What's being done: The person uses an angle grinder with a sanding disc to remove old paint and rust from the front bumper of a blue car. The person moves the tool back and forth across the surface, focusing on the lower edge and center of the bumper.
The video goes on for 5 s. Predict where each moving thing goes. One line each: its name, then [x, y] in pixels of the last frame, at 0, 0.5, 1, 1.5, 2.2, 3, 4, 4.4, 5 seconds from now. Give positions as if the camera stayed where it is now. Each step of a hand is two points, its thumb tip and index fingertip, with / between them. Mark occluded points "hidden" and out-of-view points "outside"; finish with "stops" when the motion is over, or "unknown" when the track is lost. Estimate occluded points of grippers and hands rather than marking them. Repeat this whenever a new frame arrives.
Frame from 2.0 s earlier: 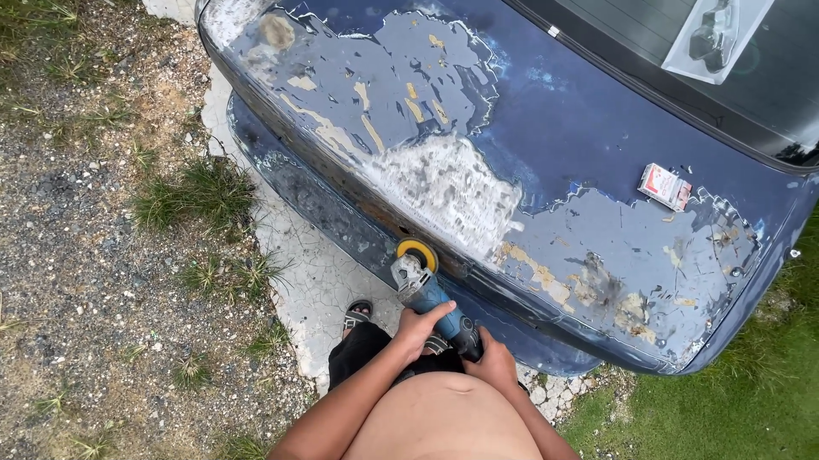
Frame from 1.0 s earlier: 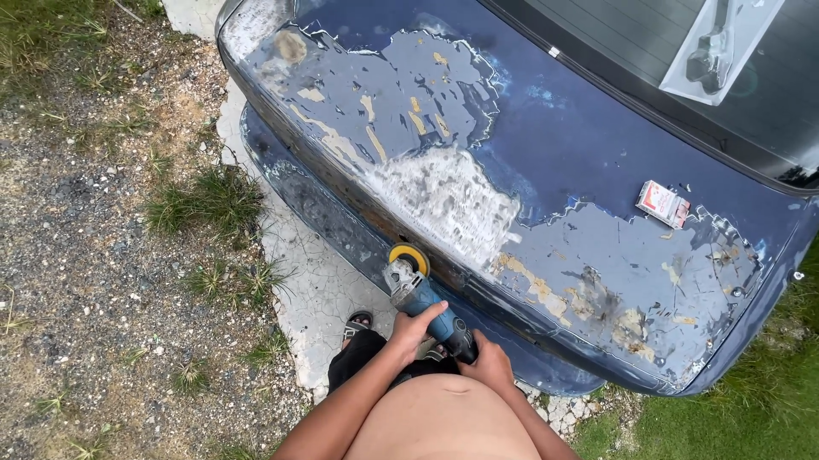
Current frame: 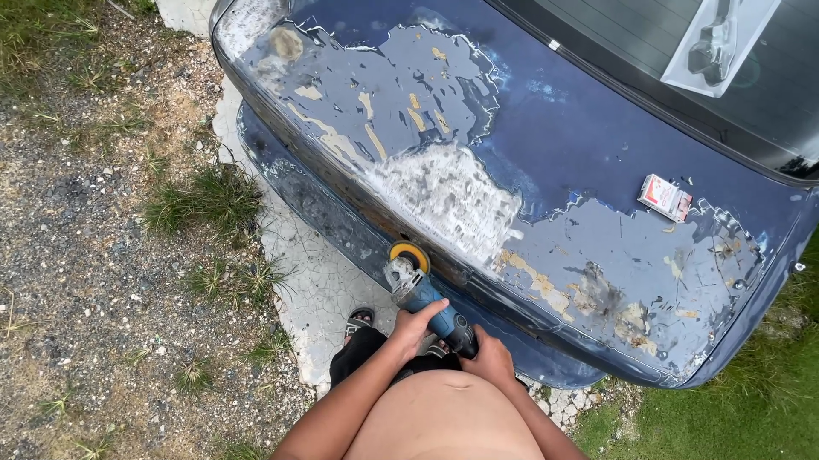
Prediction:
blue angle grinder with yellow sanding disc: [427, 299] [426, 300] [428, 302] [426, 303] [417, 296] [416, 296] [407, 284] [410, 290] [417, 293]
left hand: [446, 301]/[437, 303] [445, 302]/[436, 305] [447, 304]/[439, 307] [443, 302]/[436, 307] [432, 297]/[424, 299] [432, 297]/[423, 302] [419, 284]/[411, 288] [424, 291]/[417, 292] [434, 293]/[426, 297]
right hand: [465, 358]/[466, 337] [465, 360]/[468, 346] [466, 362]/[469, 344] [463, 362]/[470, 350] [450, 357]/[461, 347] [451, 358]/[462, 345] [441, 346]/[448, 331] [443, 354]/[452, 342] [452, 354]/[457, 339]

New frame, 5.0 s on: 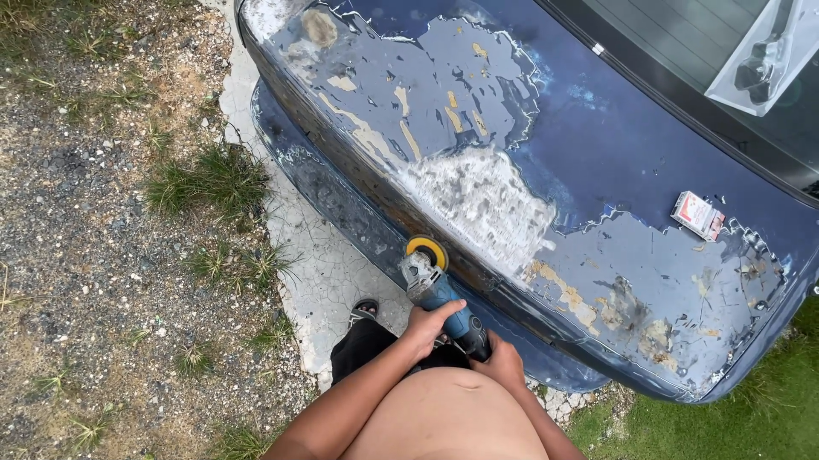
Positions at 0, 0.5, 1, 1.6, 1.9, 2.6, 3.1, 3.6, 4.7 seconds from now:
blue angle grinder with yellow sanding disc: [442, 298] [445, 296] [445, 301] [393, 289] [399, 291] [399, 290] [400, 290] [402, 290] [396, 288]
left hand: [463, 301]/[451, 303] [472, 302]/[454, 301] [476, 321]/[457, 308] [418, 315]/[410, 301] [420, 316]/[404, 290] [419, 315]/[404, 291] [420, 316]/[405, 289] [422, 316]/[407, 289] [420, 312]/[401, 285]
right hand: [473, 360]/[478, 344] [479, 358]/[483, 348] [444, 351]/[452, 335] [372, 336]/[387, 326] [370, 334]/[381, 326] [369, 327]/[376, 320] [371, 330]/[381, 318] [372, 332]/[379, 324] [374, 330]/[383, 318]

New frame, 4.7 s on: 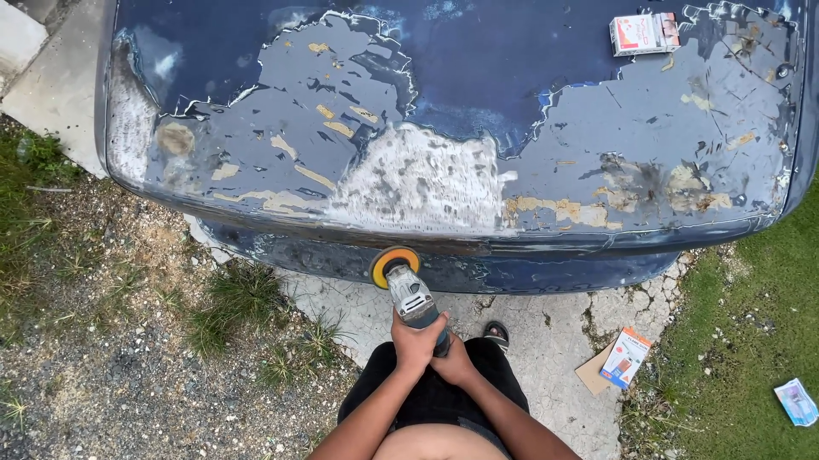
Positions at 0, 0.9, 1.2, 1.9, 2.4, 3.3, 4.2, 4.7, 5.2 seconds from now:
blue angle grinder with yellow sanding disc: [413, 303] [418, 300] [416, 298] [406, 300] [400, 299] [441, 297] [444, 296] [448, 292] [443, 302]
left hand: [444, 314]/[414, 299] [447, 314]/[418, 298] [445, 313]/[416, 298] [436, 309]/[417, 302] [428, 307]/[416, 303] [448, 289]/[448, 284] [449, 286]/[449, 285] [454, 282]/[454, 281] [450, 297]/[452, 289]
right hand: [422, 351]/[424, 334] [424, 349]/[426, 332] [423, 348]/[425, 330] [422, 348]/[427, 329] [434, 346]/[437, 321] [501, 341]/[521, 333] [501, 336]/[521, 326] [506, 335]/[525, 324] [499, 344]/[517, 331]

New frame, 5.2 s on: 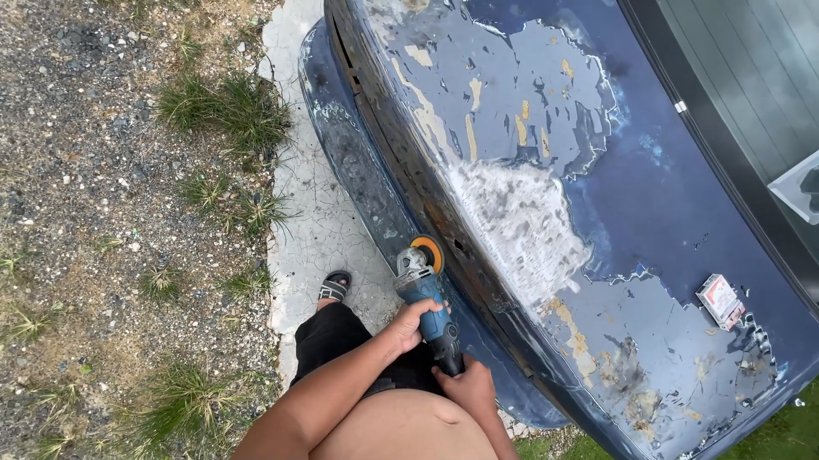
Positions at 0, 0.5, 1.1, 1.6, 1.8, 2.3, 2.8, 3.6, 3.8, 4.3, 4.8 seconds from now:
blue angle grinder with yellow sanding disc: [429, 304] [445, 309] [449, 320] [439, 307] [437, 305] [450, 321] [449, 319] [429, 294] [426, 288] [411, 266] [400, 241]
left hand: [440, 308]/[444, 302] [453, 315]/[463, 310] [456, 326]/[467, 321] [444, 312]/[457, 307] [442, 311]/[455, 307] [455, 328]/[466, 322] [452, 324]/[464, 319] [433, 299]/[446, 297] [428, 292]/[441, 291] [415, 268]/[427, 267] [403, 241]/[418, 243]
right hand: [436, 370]/[454, 375] [450, 377]/[470, 386] [453, 387]/[474, 397] [438, 372]/[460, 383] [436, 372]/[458, 382] [451, 389]/[476, 401] [449, 386]/[471, 395] [420, 360]/[445, 373] [414, 352]/[436, 363] [401, 329]/[426, 335] [392, 303]/[418, 316]

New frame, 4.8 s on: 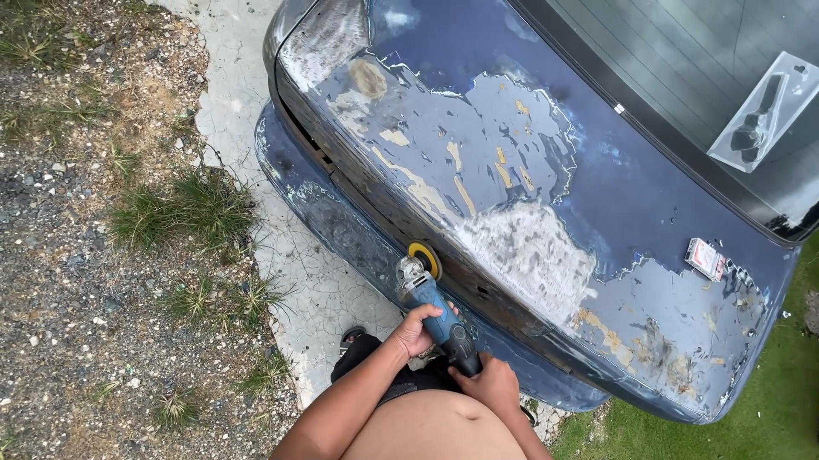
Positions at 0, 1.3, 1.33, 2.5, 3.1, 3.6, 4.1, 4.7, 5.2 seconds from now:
blue angle grinder with yellow sanding disc: [435, 309] [453, 320] [454, 321] [462, 321] [436, 302] [444, 309] [461, 320] [483, 335] [473, 327]
left hand: [440, 311]/[451, 305] [457, 320]/[466, 314] [459, 322]/[467, 315] [465, 322]/[473, 314] [439, 303]/[450, 297] [448, 309]/[459, 303] [466, 320]/[474, 314] [490, 336]/[495, 330] [489, 329]/[487, 321]
right hand: [451, 371]/[476, 372] [470, 381]/[490, 377] [472, 382]/[492, 378] [484, 381]/[506, 379] [459, 361]/[483, 360] [466, 369]/[487, 367] [488, 381]/[507, 376] [511, 397]/[532, 393] [499, 385]/[520, 386]

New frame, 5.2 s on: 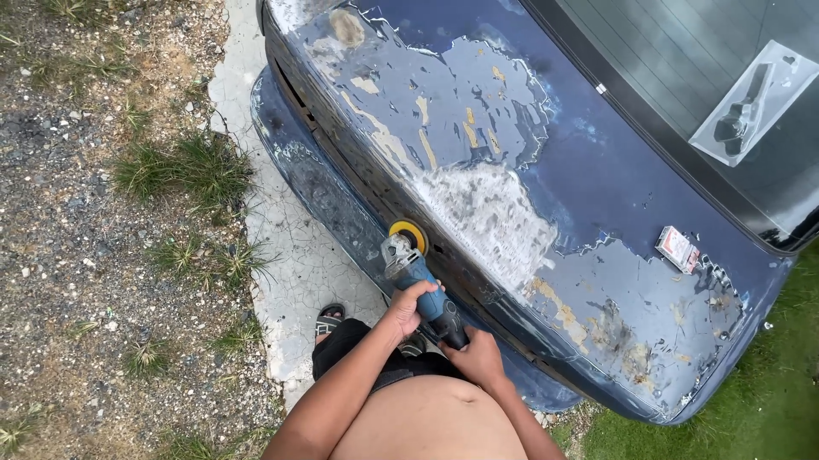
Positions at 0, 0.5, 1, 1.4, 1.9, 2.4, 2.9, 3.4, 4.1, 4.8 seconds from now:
right hand: [441, 345]/[462, 350] [451, 337]/[463, 336] [452, 338]/[462, 335] [458, 344]/[471, 343] [470, 351]/[482, 350] [468, 355]/[482, 353] [464, 357]/[475, 355] [458, 356]/[466, 353] [440, 346]/[451, 346] [441, 352]/[453, 353]

